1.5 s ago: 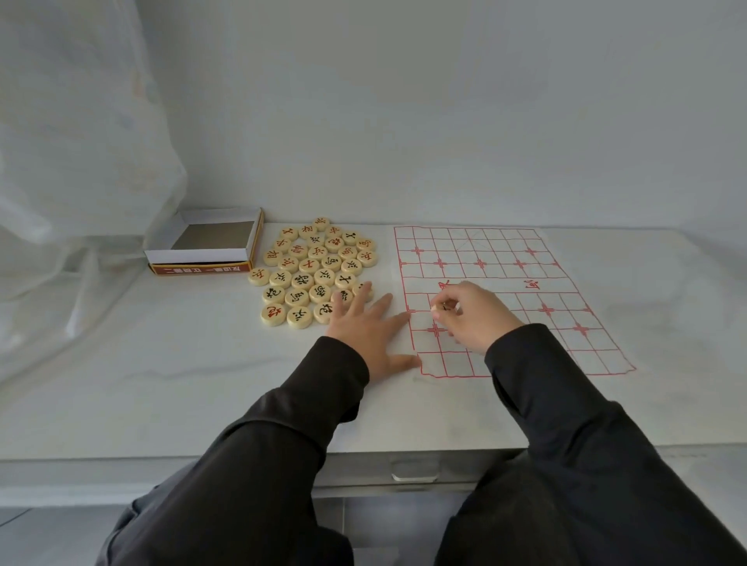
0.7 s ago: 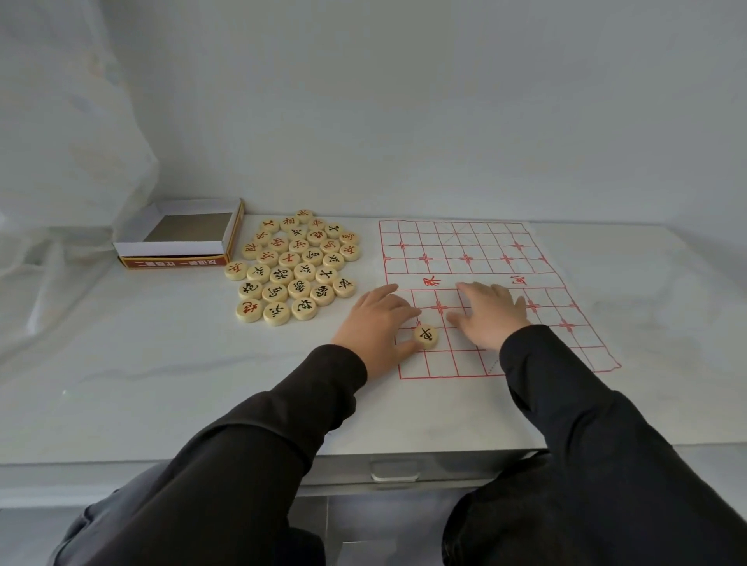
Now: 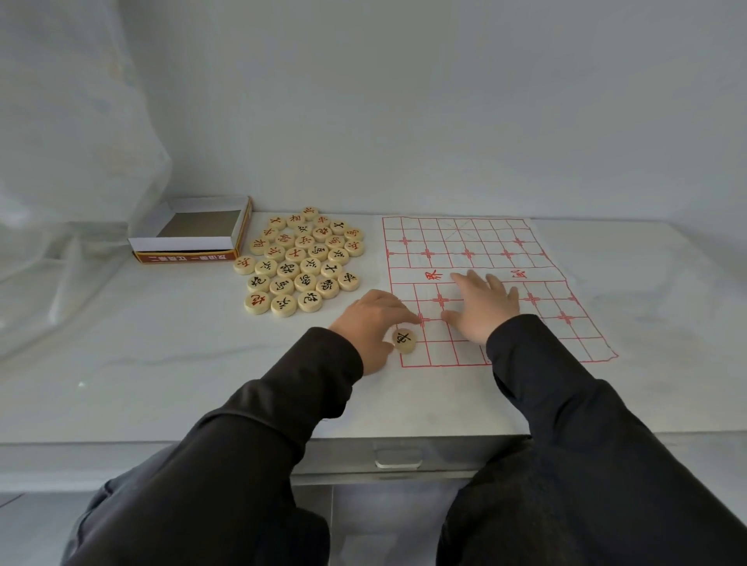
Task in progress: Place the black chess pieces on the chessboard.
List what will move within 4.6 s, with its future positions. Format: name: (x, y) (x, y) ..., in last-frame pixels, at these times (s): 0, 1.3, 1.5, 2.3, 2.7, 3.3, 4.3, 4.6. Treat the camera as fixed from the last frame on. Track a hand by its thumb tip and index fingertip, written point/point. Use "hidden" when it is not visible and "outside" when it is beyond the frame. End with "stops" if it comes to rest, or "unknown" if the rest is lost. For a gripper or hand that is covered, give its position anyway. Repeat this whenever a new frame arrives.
black chariot chess piece: (404, 340) (407, 360) stops
black soldier chess piece: (284, 305) (284, 305) (284, 305) (284, 305) (284, 305) (284, 305) (302, 319) (302, 318)
red-marked chess piece: (257, 302) (257, 302) (257, 302) (257, 302) (257, 302) (257, 302) (295, 300) (298, 297)
left hand: (395, 338)/(420, 312) (411, 362)/(426, 333) (409, 360)/(427, 329) (412, 365)/(413, 336) (375, 303)/(375, 295) (254, 267)/(266, 263) (315, 335)/(302, 262) (308, 334)/(304, 266)
right hand: (440, 309)/(453, 270) (433, 327)/(434, 299) (433, 329)/(433, 300) (432, 327)/(434, 299) (421, 302)/(414, 276) (363, 279)/(347, 258) (357, 295)/(336, 269) (353, 296)/(335, 269)

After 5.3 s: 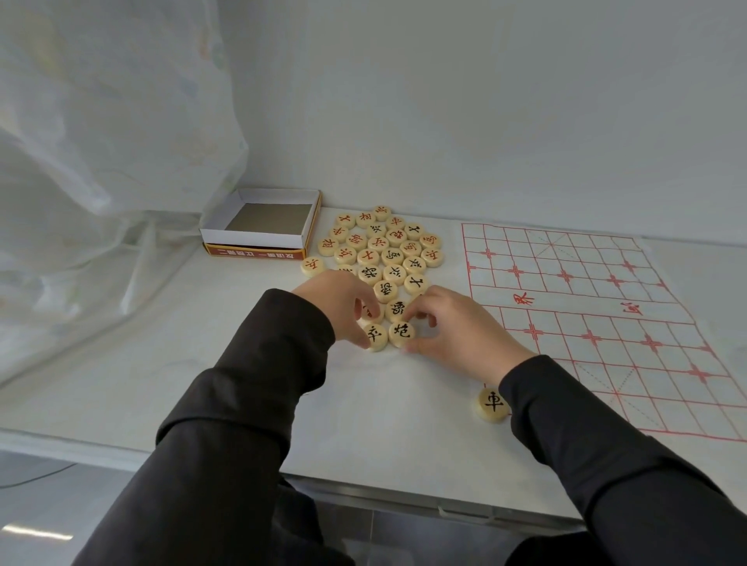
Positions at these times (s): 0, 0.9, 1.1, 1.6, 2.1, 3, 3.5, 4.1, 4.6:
black cannon chess piece: (402, 333) (539, 319) (527, 344) (516, 348) stops
black soldier chess piece: (373, 335) (429, 338) (434, 338) (435, 339) (433, 339) (510, 294) (479, 321) hidden hidden
left hand: (375, 339)/(380, 312) (434, 336)/(442, 312) (439, 327)/(450, 310) (435, 319)/(445, 308) (378, 303)/(399, 310) (401, 319)/(416, 325) (402, 317)/(421, 320) (370, 284)/(375, 251) (377, 336)/(381, 278)
right hand: (396, 342)/(395, 313) (516, 323)/(519, 296) (505, 348)/(506, 325) (499, 354)/(499, 329) (458, 330)/(457, 298) (497, 298)/(499, 274) (473, 327)/(469, 300) (439, 310)/(434, 272) (424, 324)/(405, 284)

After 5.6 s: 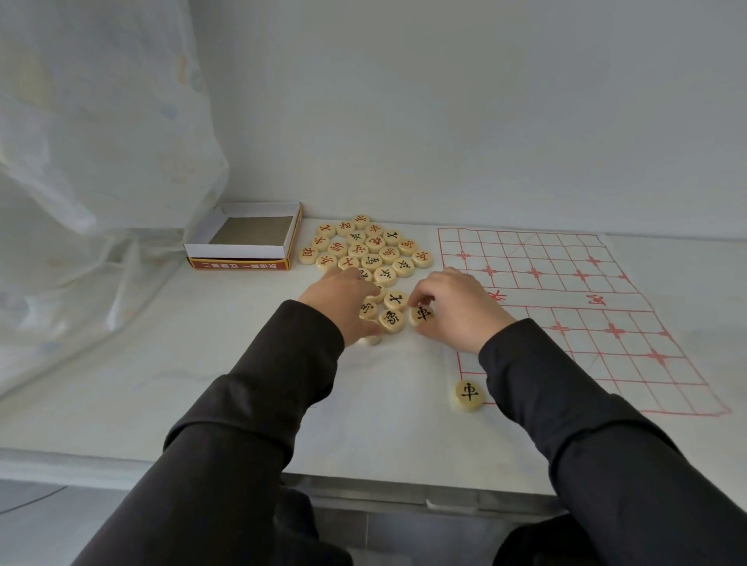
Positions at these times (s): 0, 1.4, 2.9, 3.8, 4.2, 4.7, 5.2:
black chariot chess piece: (421, 315) (745, 395) (717, 398) (718, 403) stops
black cannon chess piece: (370, 337) (342, 328) stops
left hand: (383, 321)/(381, 285) (664, 396)/(658, 350) (669, 409)/(655, 387) (637, 370)/(624, 330) (522, 324)/(510, 290) (384, 296)/(380, 274) (357, 314)/(362, 281)
right hand: (414, 315)/(405, 301) (739, 402)/(736, 376) (726, 404)/(722, 379) (679, 371)/(674, 335) (551, 314)/(544, 283) (453, 299)/(443, 275) (413, 295)/(395, 274)

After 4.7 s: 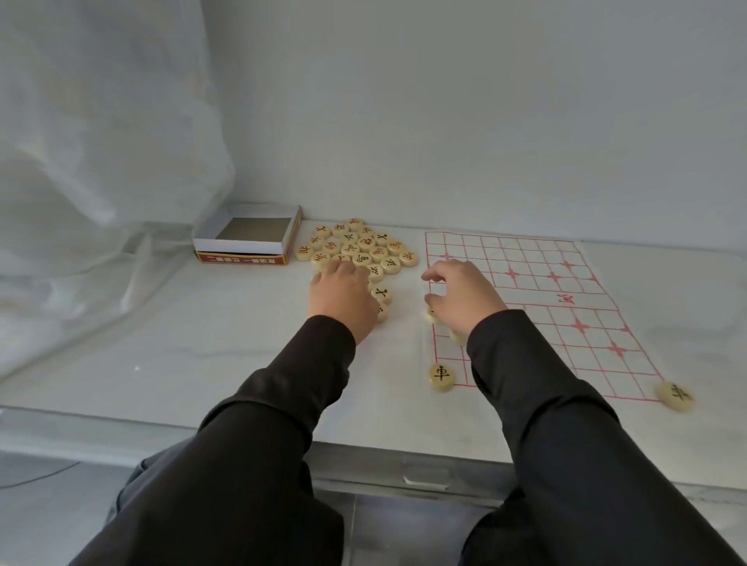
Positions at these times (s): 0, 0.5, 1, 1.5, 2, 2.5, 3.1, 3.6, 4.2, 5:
black cannon chess piece: (329, 316) (329, 316) (335, 317) (350, 324) (346, 325) (353, 320) (356, 317) (440, 293) (555, 313) (620, 340)
black elephant chess piece: (378, 311) (378, 311) (382, 316) (399, 320) stops
left hand: (367, 288)/(365, 270) (343, 305)/(349, 276) (340, 331)/(341, 306) (339, 330)/(351, 308) (346, 300)/(342, 292) (345, 328)/(351, 309) (325, 310)/(330, 309) (386, 280)/(400, 278) (497, 329)/(499, 302) (508, 345)/(514, 310)
right hand: (428, 292)/(422, 272) (394, 289)/(379, 270) (378, 328)/(371, 305) (396, 329)/(385, 306) (383, 327)/(379, 287) (387, 315)/(384, 282) (350, 320)/(343, 296) (434, 300)/(432, 273) (543, 322)/(545, 297) (613, 345)/(609, 326)

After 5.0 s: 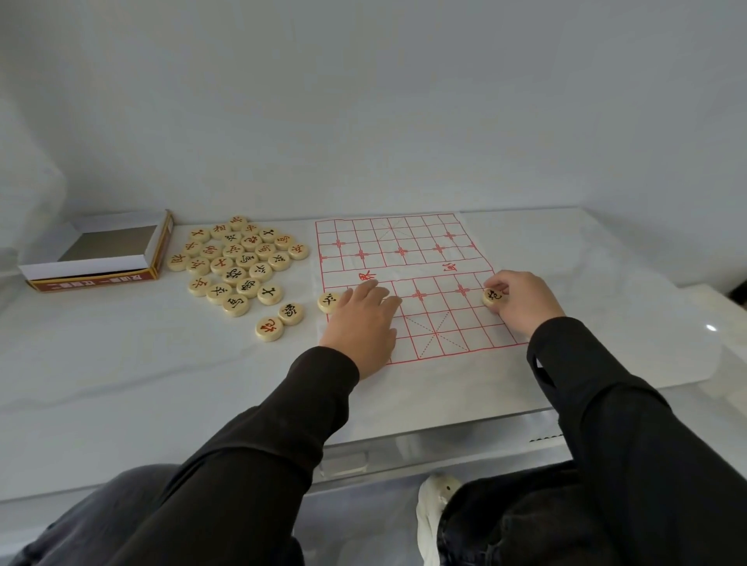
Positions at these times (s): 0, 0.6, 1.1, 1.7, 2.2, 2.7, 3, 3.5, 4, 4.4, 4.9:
black elephant chess piece: (291, 313) (291, 313) (291, 313) (291, 313) (291, 313) (290, 312) (290, 311) (307, 296) (373, 324) (388, 351) (389, 357)
left hand: (397, 320)/(400, 287) (394, 321)/(399, 287) (378, 304)/(384, 271) (284, 292)/(282, 263) (244, 289)/(251, 268) (270, 336)/(265, 297) (278, 338)/(267, 313) (282, 341)/(283, 304) (293, 360)/(300, 297) (315, 355)/(324, 303) (317, 353)/(323, 305)
right hand: (489, 302)/(485, 286) (490, 304)/(488, 287) (456, 290)/(456, 263) (330, 275)/(322, 252) (302, 272)/(287, 257) (291, 315)/(277, 299) (286, 314)/(277, 301) (303, 300)/(292, 279) (367, 330)/(359, 313) (383, 356)/(370, 339) (384, 361)/(373, 345)

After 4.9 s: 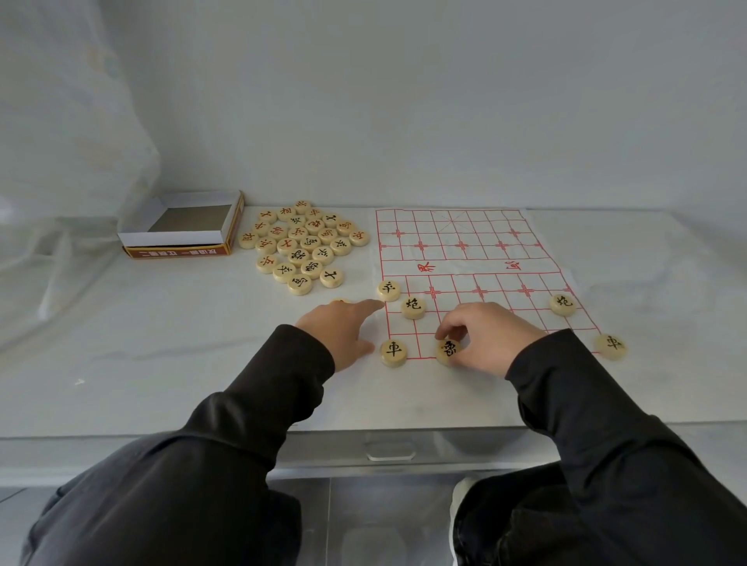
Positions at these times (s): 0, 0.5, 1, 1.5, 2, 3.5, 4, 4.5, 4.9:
red-marked chess piece: hidden hidden (340, 309) (341, 309) (334, 305) (335, 307) (330, 274) stops
black soldier chess piece: hidden hidden hidden hidden hidden (300, 271) (300, 271) (299, 266) (376, 240)
black advisor chess piece: (331, 277) (331, 277) (331, 277) (331, 277) (331, 277) (333, 277) (322, 257) stops
black horse chess piece: (300, 284) (300, 284) (300, 284) (300, 284) (300, 284) (294, 321) stops
black elephant chess piece: (312, 268) (312, 268) (312, 268) (312, 268) (312, 268) (308, 301) stops
left hand: (375, 338)/(384, 292) (376, 340)/(382, 295) (339, 315)/(340, 299) (300, 306)/(297, 298) (284, 273)/(290, 266) (288, 309)/(287, 260) (288, 322)/(278, 249) (280, 312)/(274, 258) (288, 283)/(297, 264)
right hand: (443, 354)/(431, 337) (445, 354)/(431, 337) (406, 312)/(395, 297) (347, 303)/(330, 290) (320, 307)/(332, 289) (307, 292)/(308, 255) (336, 275)/(316, 254) (299, 271)/(290, 262) (369, 246)/(371, 230)

